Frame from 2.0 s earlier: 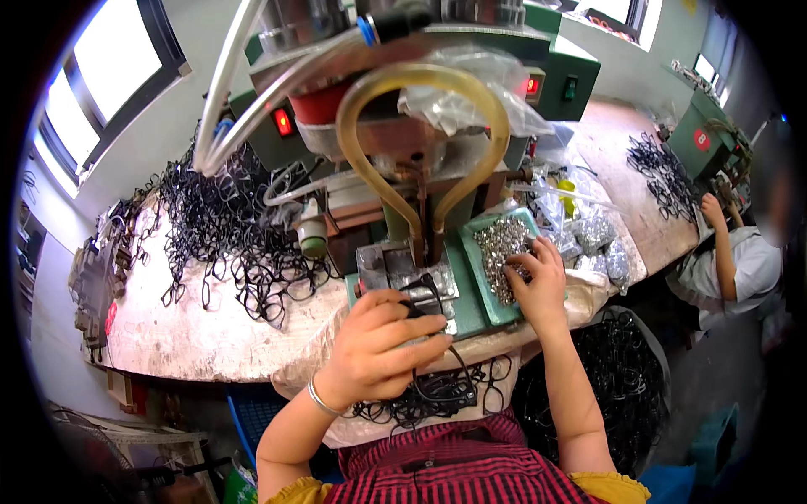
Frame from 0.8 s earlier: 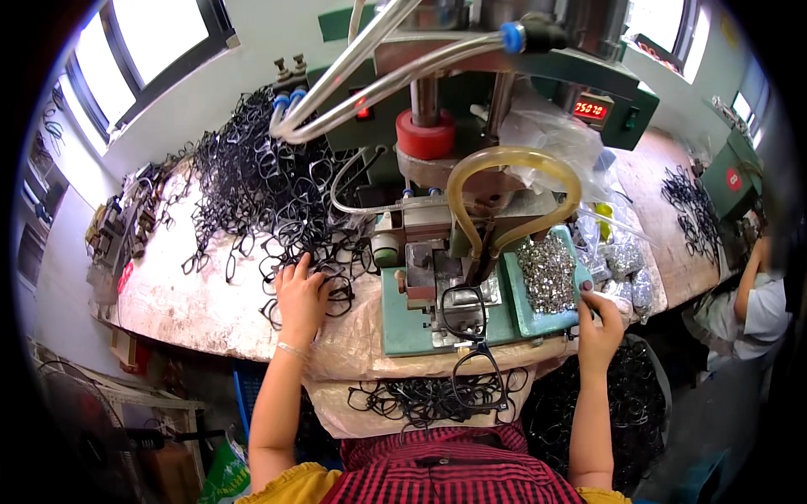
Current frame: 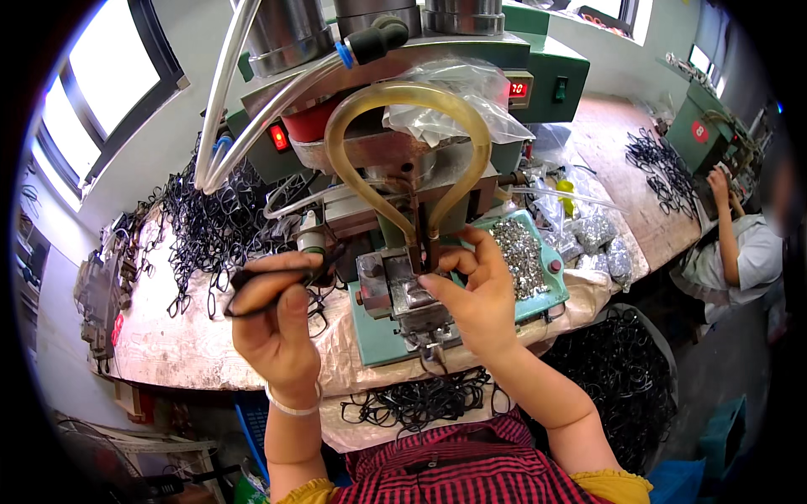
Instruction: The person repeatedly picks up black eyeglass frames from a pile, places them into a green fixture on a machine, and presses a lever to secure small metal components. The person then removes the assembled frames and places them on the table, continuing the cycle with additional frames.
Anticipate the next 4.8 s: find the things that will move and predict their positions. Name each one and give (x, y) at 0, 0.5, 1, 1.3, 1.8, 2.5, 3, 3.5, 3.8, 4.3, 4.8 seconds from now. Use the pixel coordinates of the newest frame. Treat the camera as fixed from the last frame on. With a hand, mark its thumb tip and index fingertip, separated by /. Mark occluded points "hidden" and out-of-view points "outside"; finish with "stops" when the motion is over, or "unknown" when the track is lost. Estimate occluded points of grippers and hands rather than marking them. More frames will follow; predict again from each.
black eyeglass frame: (271, 283) (436, 345) (438, 344) (438, 344) (438, 344) hidden hidden hidden hidden hidden hidden
black eyeglass frame: hidden hidden hidden (245, 240) (259, 296) (343, 376) (437, 355) (431, 344) (431, 344) (431, 344) hidden
black eyeglass frame: hidden hidden hidden hidden hidden hidden hidden hidden (378, 413) (298, 334) (283, 302)
left hand: (291, 287)/(296, 270) (431, 362)/(443, 344) (293, 323)/(285, 314) (240, 248)/(235, 247) (259, 254)/(263, 270) (364, 369)/(375, 367) (420, 361)/(442, 349) (386, 436)/(402, 416) (376, 426)/(386, 404) (305, 323)/(315, 322) (325, 285)/(310, 274)
right hand: (426, 283)/(448, 232) (512, 268)/(518, 263) (536, 250)/(534, 243) (509, 240)/(507, 230) (508, 289)/(504, 278) (434, 300)/(444, 249) (513, 260)/(515, 252) (510, 239)/(507, 230) (502, 245)/(501, 235) (458, 268)/(461, 253) (426, 278)/(439, 235)

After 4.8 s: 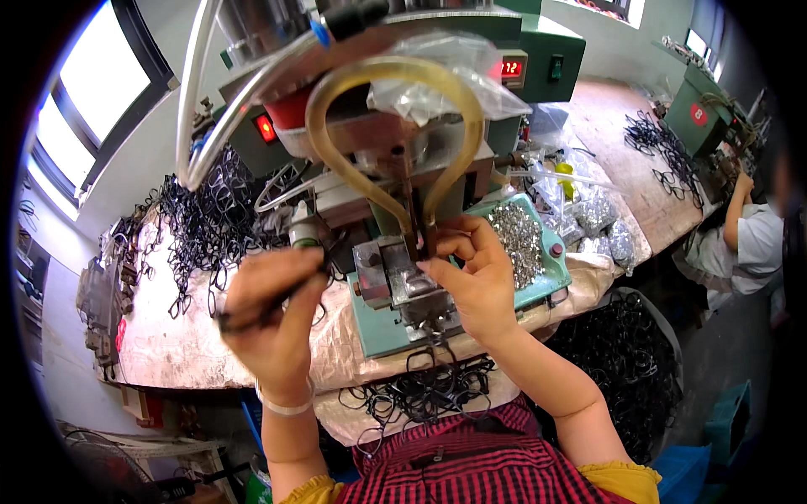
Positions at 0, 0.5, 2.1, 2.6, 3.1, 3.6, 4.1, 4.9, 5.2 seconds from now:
black eyeglass frame: (277, 297) (288, 326) (291, 257) (280, 344) (270, 287) (336, 344) (291, 336) (301, 330) (297, 380)
left hand: (320, 277)/(304, 267) (327, 320)/(300, 305) (347, 262)/(330, 253) (298, 340)/(291, 332) (313, 275)/(292, 266) (373, 331)/(370, 326) (321, 321)/(307, 311) (328, 324)/(314, 317) (332, 371)/(303, 359)
right hand: (426, 266)/(438, 221) (416, 275)/(441, 225) (509, 237)/(508, 230) (498, 256)/(495, 245) (421, 271)/(442, 216) (428, 272)/(434, 235) (525, 258)/(531, 252) (495, 242)/(494, 235) (431, 267)/(436, 256)

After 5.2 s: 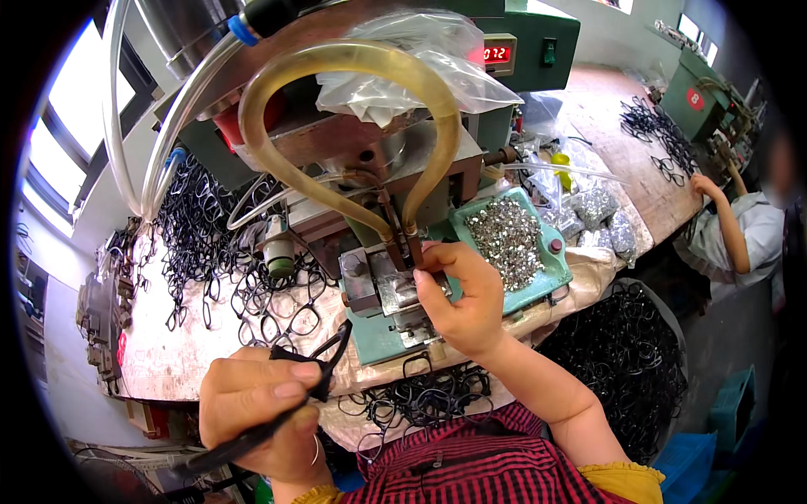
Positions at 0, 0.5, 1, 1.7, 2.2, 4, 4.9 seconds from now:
black eyeglass frame: (277, 409) (251, 281) (250, 270) (241, 419) (298, 389) (425, 349) (388, 391)
bunch of black eyeglass frames: (419, 399) (419, 399) (419, 399) (423, 377) (608, 395) hidden hidden
left hand: (313, 400)/(283, 388) (294, 277)/(271, 274) (305, 272)/(279, 270) (228, 428)/(233, 418) (287, 415)/(294, 411) (437, 364)/(440, 348) (229, 326)/(228, 334)
right hand: (421, 273)/(426, 261) (417, 276)/(431, 230) (417, 275)/(432, 212) (382, 446)/(361, 434) (593, 410)/(591, 389) (462, 272)/(462, 268) (592, 286)/(594, 279)

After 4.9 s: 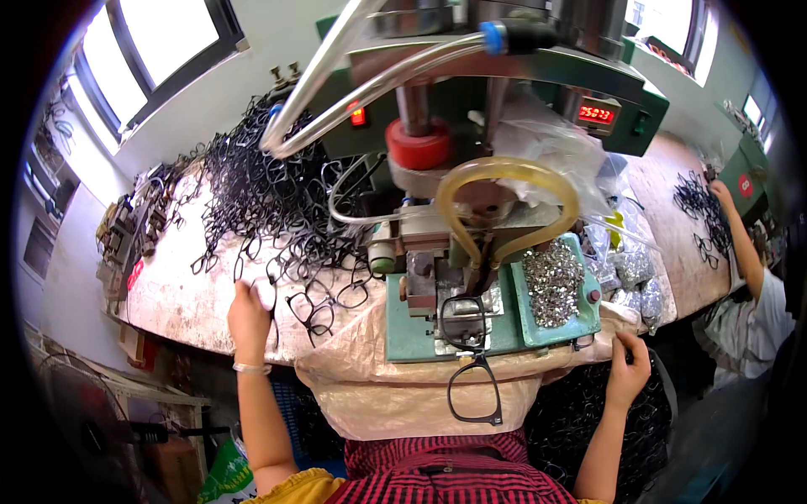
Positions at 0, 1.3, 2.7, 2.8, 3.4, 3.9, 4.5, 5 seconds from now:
black eyeglass frame: (269, 309) (470, 353) stops
black eyeglass frame: hidden hidden hidden (301, 278) (318, 325) (355, 268) (471, 350) (491, 358)
left hand: (259, 285)/(255, 293) (473, 377)/(480, 364) (271, 252)/(270, 256) (301, 273)/(298, 275) (337, 312)/(318, 324) (399, 253)/(373, 271) (506, 411)/(482, 392) (369, 331)/(357, 317)
right hand: (614, 340)/(618, 334) (561, 318)/(571, 309) (585, 312)/(588, 305) (580, 332)/(583, 324) (481, 286)/(500, 251) (473, 290)/(491, 246) (550, 288)/(556, 277) (558, 282)/(559, 273)

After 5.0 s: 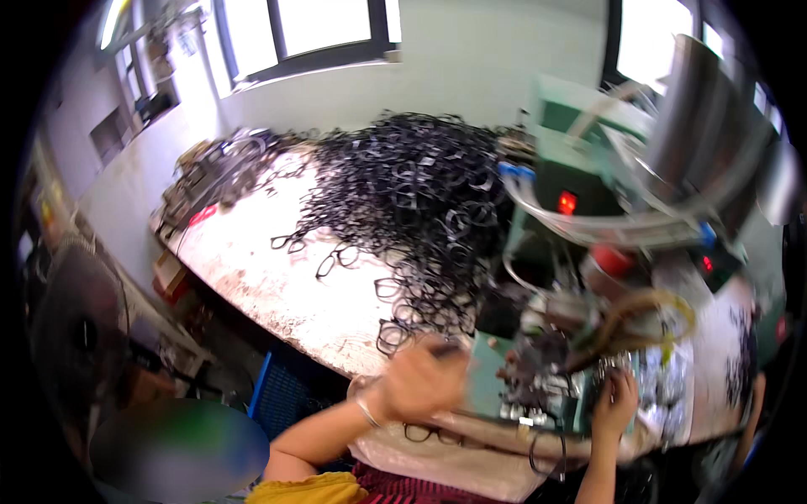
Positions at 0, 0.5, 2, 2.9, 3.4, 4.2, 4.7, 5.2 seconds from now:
black eyeglass frame: (337, 261) (344, 266) (539, 428) (528, 424) (528, 424) (528, 424) hidden hidden
black eyeglass frame: hidden hidden hidden hidden (412, 309) (524, 338) (554, 422) (551, 430)
left hand: (457, 382)/(455, 366) (354, 278)/(343, 267) (549, 419)/(553, 436) (369, 319)/(369, 316) (409, 306)/(416, 301) (503, 310)/(521, 303) (547, 411)/(551, 423) (384, 364)/(380, 360)
right hand: (609, 381)/(612, 373) (622, 401)/(630, 393) (607, 384)/(611, 377) (622, 371)/(624, 363) (615, 421)/(619, 415) (562, 376)/(584, 347) (598, 388)/(604, 383) (631, 393)/(632, 385)

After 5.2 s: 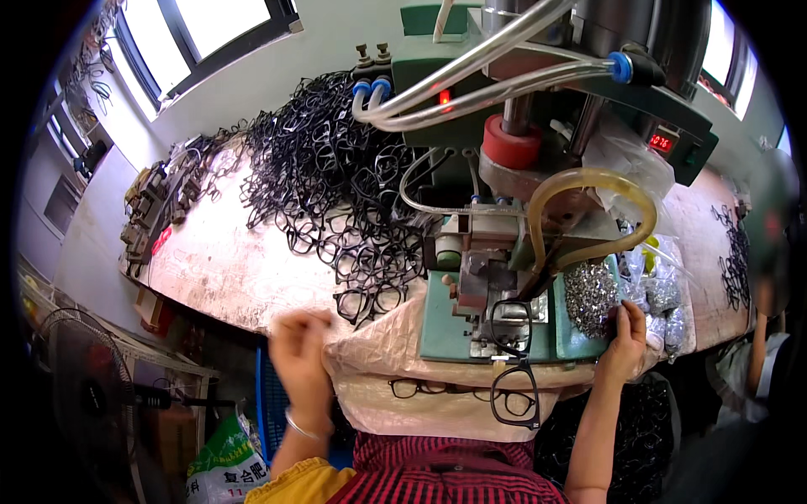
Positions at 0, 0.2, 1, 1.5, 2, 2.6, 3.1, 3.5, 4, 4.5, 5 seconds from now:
black eyeglass frame: hidden hidden (387, 268) (434, 258) (522, 367) (542, 376) stops
black eyeglass frame: hidden hidden (298, 272) (298, 272) (298, 272) (297, 264) (328, 233) (350, 254) (372, 258) (503, 359) (508, 362)
left hand: (334, 322)/(329, 319) (296, 239)/(293, 231) (363, 249)/(374, 249) (410, 264)/(413, 248) (502, 371)/(519, 361) (302, 277)/(298, 263) (332, 233)/(333, 239) (355, 256)/(364, 255) (422, 282)/(431, 269) (502, 375)/(520, 362) (346, 333)/(344, 317)
right hand: (619, 308)/(619, 299) (584, 281)/(585, 274) (534, 291)/(540, 278) (522, 299)/(539, 257) (576, 303)/(582, 296) (578, 285)/(579, 278) (596, 310)/(600, 304) (535, 291)/(557, 260) (525, 300)/(545, 258) (598, 337)/(613, 317) (595, 311)/(596, 307)

